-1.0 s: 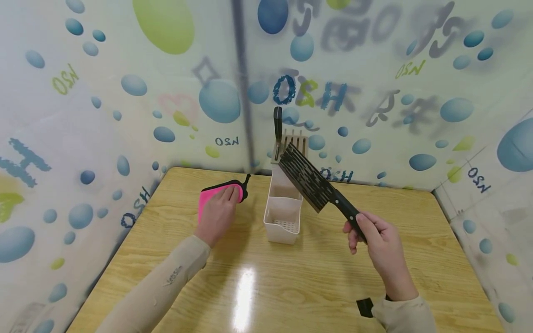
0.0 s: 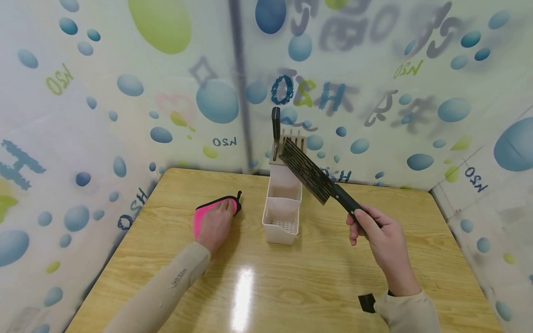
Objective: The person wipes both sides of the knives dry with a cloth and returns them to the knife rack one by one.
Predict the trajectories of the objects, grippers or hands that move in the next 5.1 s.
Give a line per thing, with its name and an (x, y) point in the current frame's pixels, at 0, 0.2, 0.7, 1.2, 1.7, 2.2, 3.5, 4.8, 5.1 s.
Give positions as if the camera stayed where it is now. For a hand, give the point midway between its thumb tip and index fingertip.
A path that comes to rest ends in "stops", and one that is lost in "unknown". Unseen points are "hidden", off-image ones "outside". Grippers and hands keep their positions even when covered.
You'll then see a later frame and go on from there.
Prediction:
black cleaver: (325, 182) (326, 181) (329, 174) (332, 168) (338, 164) (339, 162) (344, 147) (334, 137) (331, 135)
left hand: (225, 206) (225, 207) (235, 208) (257, 193) (265, 195) stops
right hand: (349, 209) (350, 208) (353, 200) (359, 191) (361, 184) (362, 180) (366, 153) (355, 131) (349, 127)

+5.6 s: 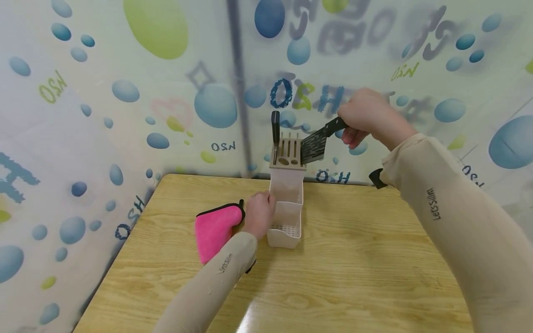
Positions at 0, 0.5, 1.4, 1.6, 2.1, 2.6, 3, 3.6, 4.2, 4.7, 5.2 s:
black cleaver: (322, 137) (315, 139) (309, 134) (309, 136) (308, 140) (307, 140) (305, 141) (304, 142) (303, 145) stops
right hand: (340, 120) (323, 125) (313, 115) (311, 116) (307, 122) (304, 124) (303, 126) (301, 129) (300, 131) (299, 134) (298, 136)

